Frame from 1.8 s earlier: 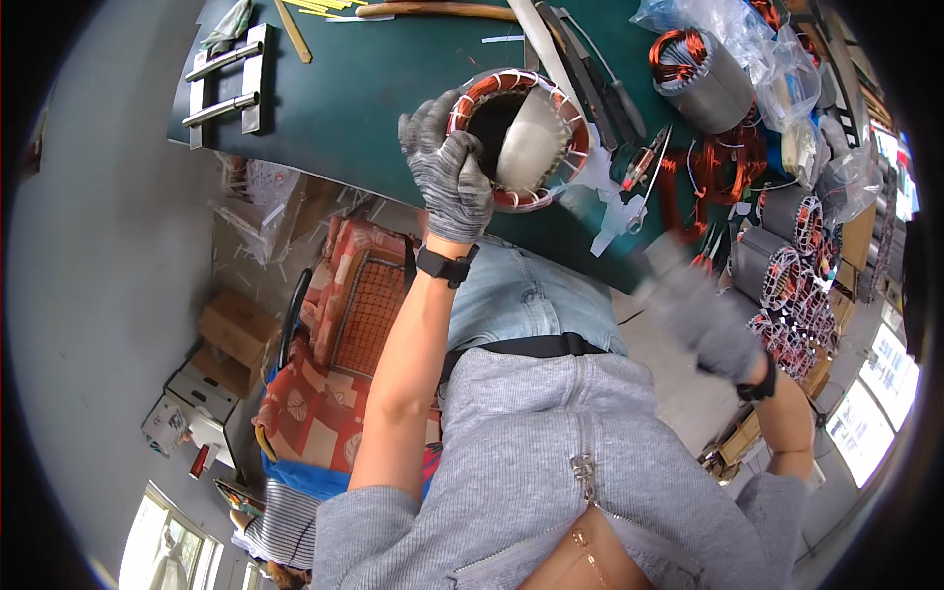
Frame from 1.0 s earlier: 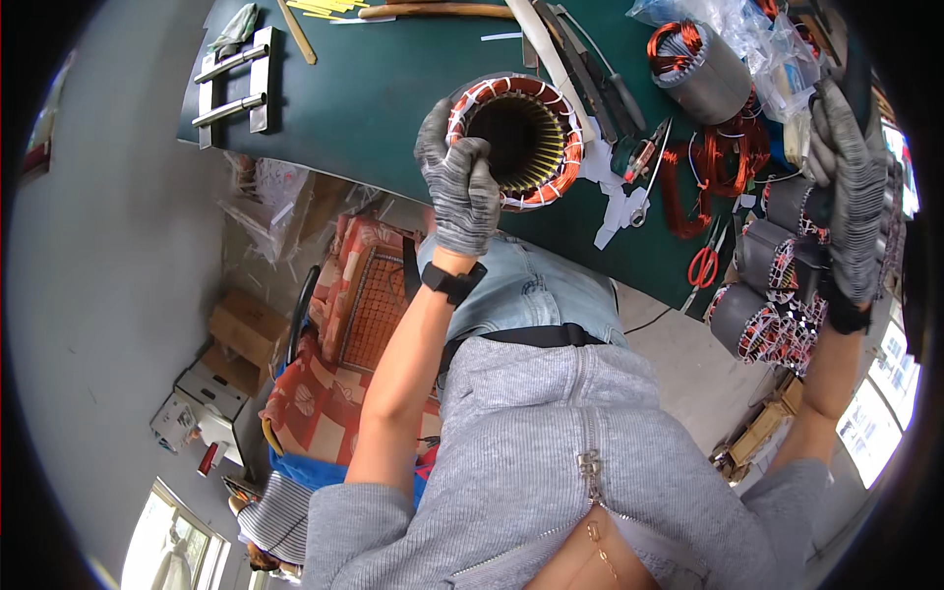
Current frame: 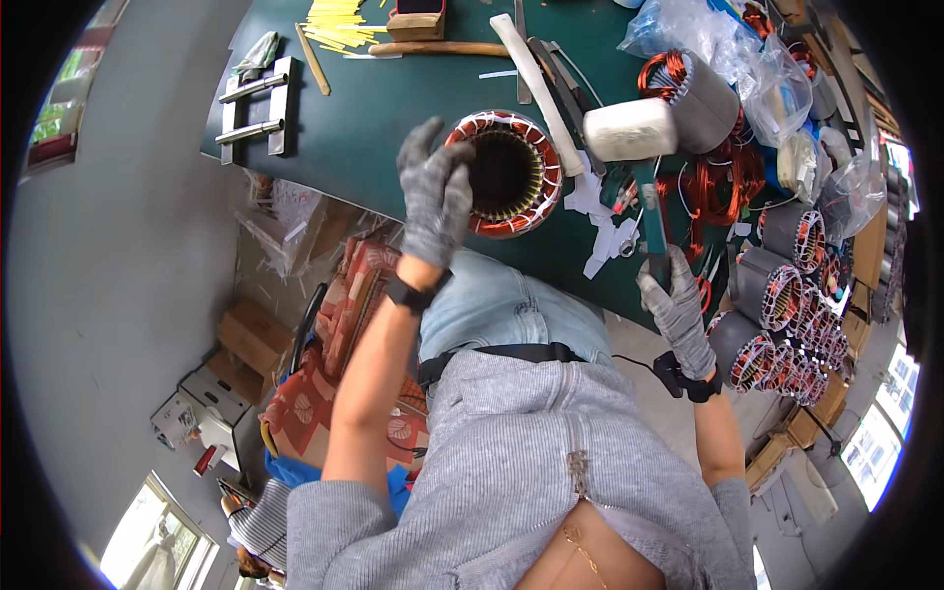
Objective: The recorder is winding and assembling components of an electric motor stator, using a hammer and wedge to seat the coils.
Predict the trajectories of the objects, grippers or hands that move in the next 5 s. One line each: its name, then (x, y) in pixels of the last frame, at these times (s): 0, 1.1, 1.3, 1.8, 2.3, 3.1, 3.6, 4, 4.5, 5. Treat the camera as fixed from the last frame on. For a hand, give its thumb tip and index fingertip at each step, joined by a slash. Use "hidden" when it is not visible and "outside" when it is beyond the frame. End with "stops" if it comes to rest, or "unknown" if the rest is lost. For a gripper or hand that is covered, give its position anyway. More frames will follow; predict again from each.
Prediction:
white-headed mallet with teal handle: (640, 162) (595, 92) (586, 76) (594, 73) stops
long white plastic bar: (540, 91) (540, 91) (540, 91) (540, 91) (528, 84) (540, 118) (546, 58) (521, 132) (562, 84) (538, 97)
left hand: (463, 175)/(477, 158) (446, 134)/(458, 111) (429, 161)/(414, 128) (449, 167)/(449, 110) (453, 180)/(451, 128) (463, 171)/(459, 116) (469, 144)/(450, 99) (475, 184)/(431, 126) (454, 197)/(415, 159) (441, 164)/(436, 128)
right hand: (643, 275)/(647, 252) (613, 172)/(620, 157) (606, 145)/(617, 125) (578, 146)/(580, 118) (543, 130)/(553, 105) (597, 175)/(588, 134) (599, 155)/(577, 118) (596, 165)/(569, 129) (590, 146)/(589, 103) (594, 203)/(595, 184)

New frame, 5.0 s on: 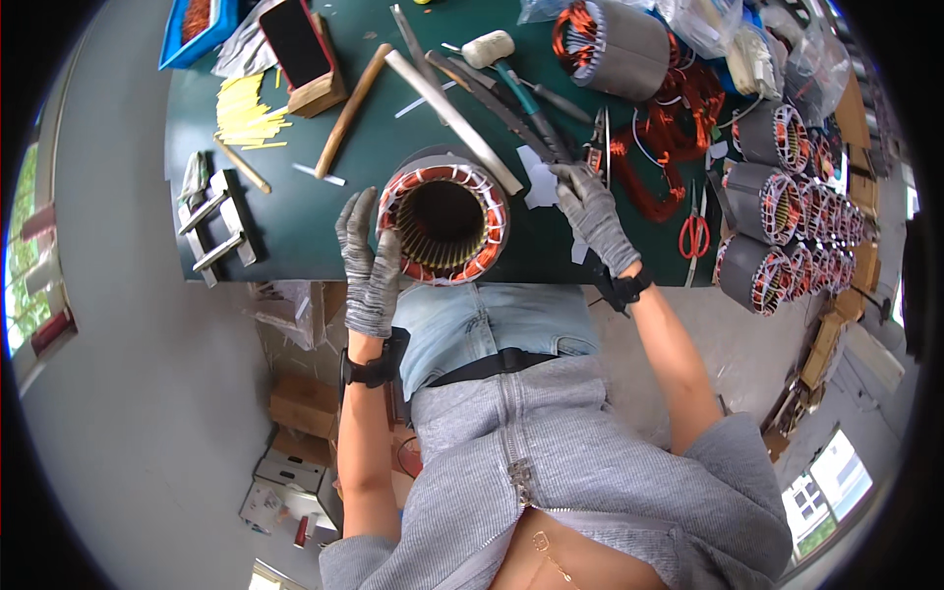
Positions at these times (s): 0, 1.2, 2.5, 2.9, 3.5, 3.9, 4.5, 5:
long white plastic bar: (454, 121) (459, 100) (484, 154) (462, 151) (458, 145) (479, 96) (486, 73) (452, 119)
left hand: (390, 229)/(373, 194) (399, 250)/(385, 215) (473, 222)/(450, 188) (476, 236)/(470, 202) (469, 265)/(486, 238) (463, 255)/(479, 229) (479, 244)/(470, 202) (472, 255)/(483, 216)
right hand: (557, 190)/(551, 171) (507, 138)/(512, 117) (538, 223)/(540, 211) (519, 215)/(526, 207) (523, 214)/(529, 193) (550, 170)/(543, 173) (518, 201)/(515, 193) (537, 184)/(503, 155)

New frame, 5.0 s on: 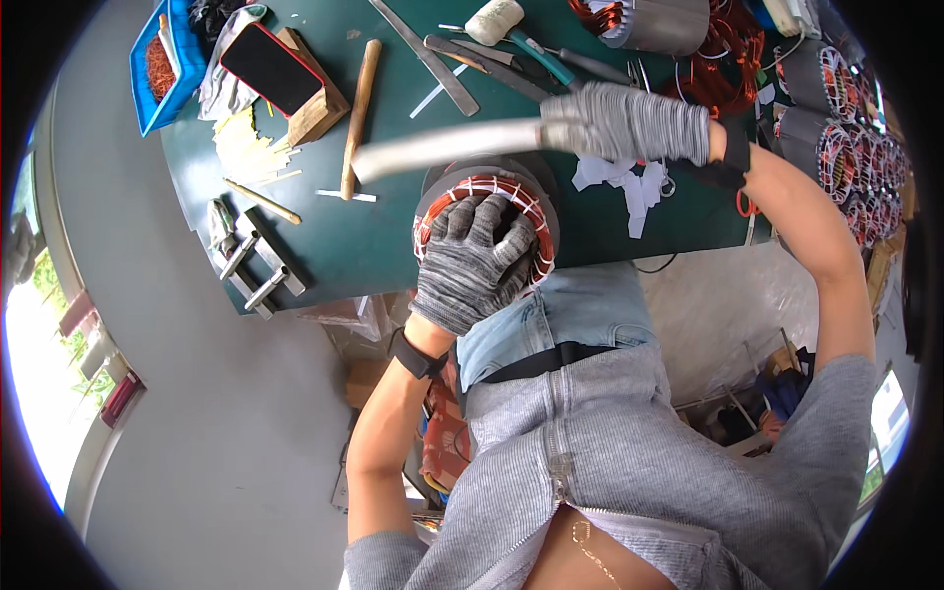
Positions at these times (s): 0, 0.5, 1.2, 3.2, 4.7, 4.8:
white-headed mallet with teal handle: (519, 38) (519, 38) (519, 80) (522, 106) (533, 103) (510, 37)
long white plastic bar: (472, 142) (358, 212) (281, 103) (292, 213) (268, 196) (278, 273)
left hand: (523, 264)/(528, 223) (382, 223)/(366, 165) (428, 130)/(417, 131) (342, 187)/(347, 184) (361, 194)/(378, 202) (328, 253)/(357, 246)
right hand: (579, 172)/(537, 147) (466, 177)/(469, 182) (571, 96)/(573, 69) (530, 174)/(534, 147) (590, 156)/(581, 141) (558, 135)/(541, 108)

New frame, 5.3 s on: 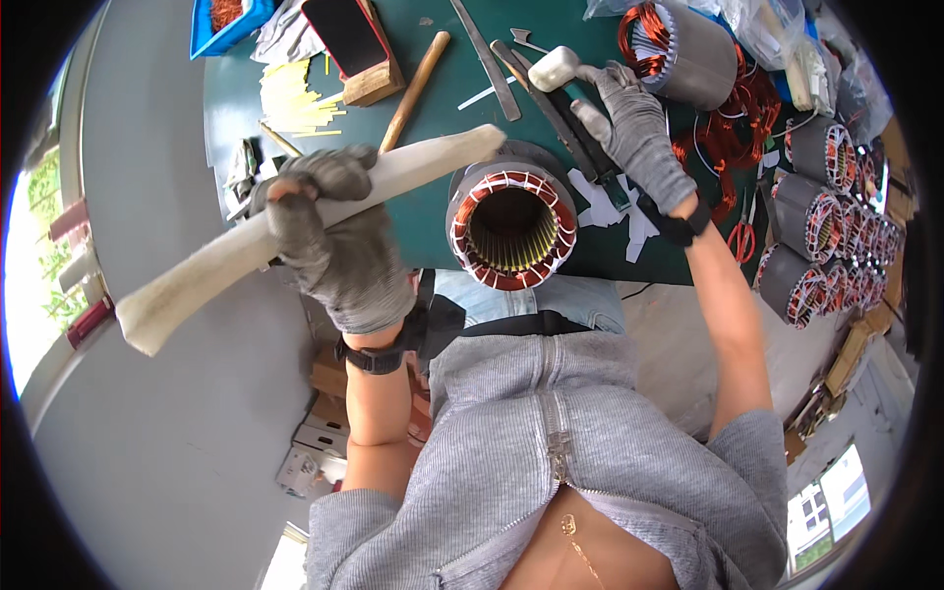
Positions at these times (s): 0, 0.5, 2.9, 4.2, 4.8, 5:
motor stator with copper windings: (512, 221) (514, 218) (506, 264) (508, 220) stops
long white plastic bar: (317, 209) (533, 101) (606, 126) stops
armchair with red patterned cushion: (417, 398) (417, 398) (417, 398) (417, 398) (417, 398) (424, 355)
left hand: (287, 202)/(316, 185) (487, 246)/(450, 200) (447, 237)/(455, 212) (391, 201)/(387, 177) (296, 342)/(284, 329) (419, 378)/(403, 367)
right hand: (577, 114)/(586, 72) (593, 161)/(593, 160) (525, 258)/(513, 234) (531, 145)/(525, 131) (716, 225)/(703, 217) (630, 254)/(628, 247)

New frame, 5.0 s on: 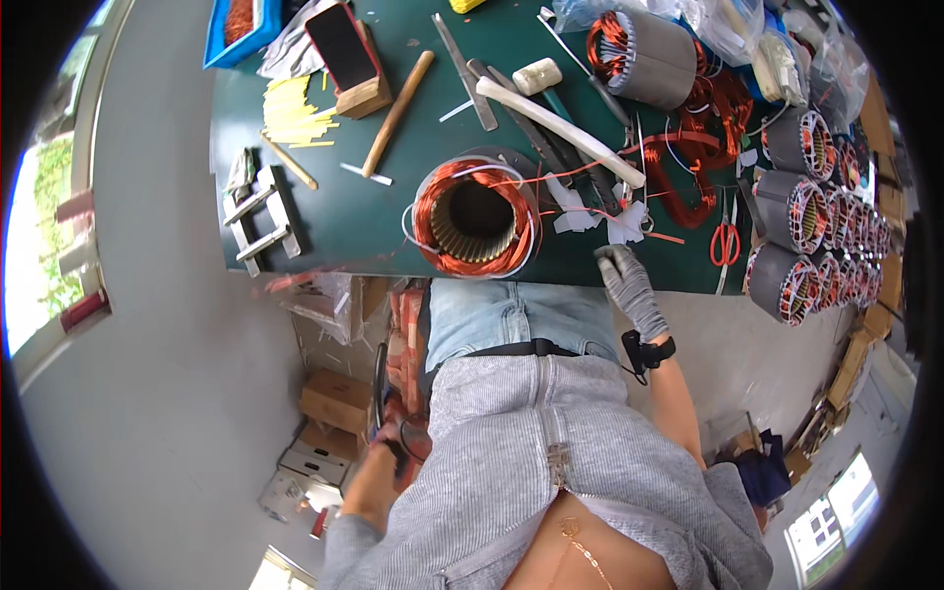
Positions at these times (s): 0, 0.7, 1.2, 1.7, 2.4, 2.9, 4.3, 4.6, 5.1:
slim steel scissors: (643, 177) (643, 177) (643, 177) (643, 177) (643, 177) (665, 163) (576, 244) (576, 218) (602, 208)
small black sheet: hidden hidden (584, 219) (585, 225) (538, 228) (494, 231) (504, 240) (517, 238) (540, 234)
armchair with red patterned cushion: (406, 376) (402, 348) stops
left hand: (402, 402)/(386, 391) (316, 387)/(314, 381) (507, 212)/(499, 103) (175, 232)/(150, 223) (493, 247)/(506, 251) (465, 241)/(484, 248) (493, 247)/(506, 239) (447, 237)/(456, 223) (518, 242)/(535, 245)
right hand: (607, 258)/(604, 252) (584, 214)/(591, 201) (597, 226)/(597, 221) (583, 231)/(587, 226) (596, 207)/(598, 196) (659, 179)/(675, 165) (590, 274)/(585, 254) (596, 250)/(596, 247) (623, 243)/(622, 235)

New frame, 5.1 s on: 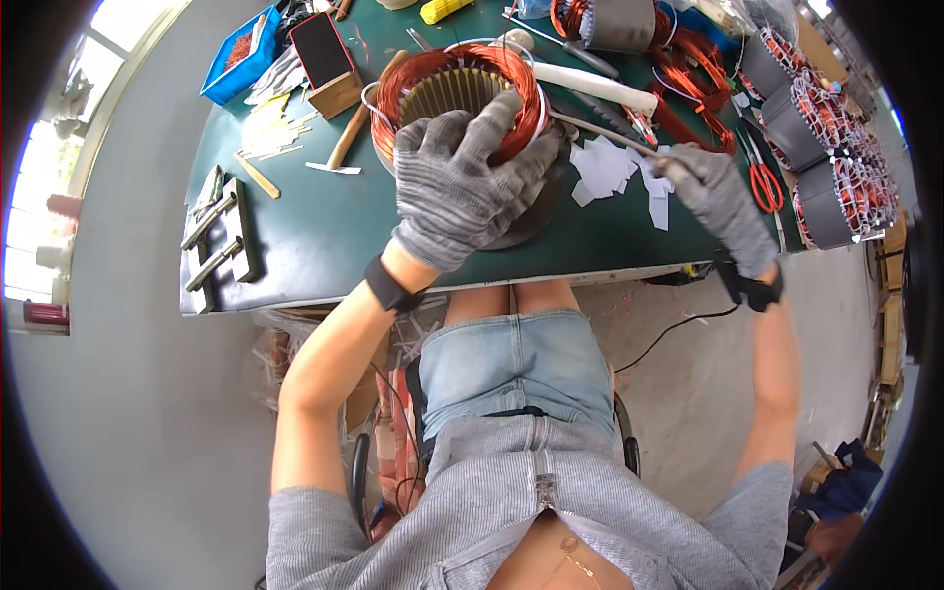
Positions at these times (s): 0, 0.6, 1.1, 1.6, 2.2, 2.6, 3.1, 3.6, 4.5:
motor stator with copper windings: (463, 121) (474, 129) (482, 129) (470, 121) (475, 126) (469, 133) (486, 132) (475, 126) (487, 129)
slim steel scissors: (627, 143) (635, 213) (621, 173) (606, 169) (608, 179) (637, 205) (603, 203) (608, 171) (655, 213)
small black sheet: (561, 145) (545, 153) (533, 160) (542, 163) (555, 168) (557, 141) (526, 194) (571, 129) (575, 142)
left hand: (535, 179)/(558, 154) (504, 192)/(527, 184) (504, 199)/(513, 161) (531, 198)/(534, 152) (493, 179)/(492, 148) (531, 180)/(542, 156) (481, 225)/(509, 195) (528, 217)/(539, 163) (545, 175)/(562, 160)
right hand: (668, 179)/(662, 173) (687, 265)/(675, 232) (691, 214)/(666, 178) (644, 187)/(635, 179) (633, 196)/(635, 202) (703, 254)/(687, 225) (680, 252)/(658, 220) (647, 201)/(642, 191) (708, 263)/(694, 224)

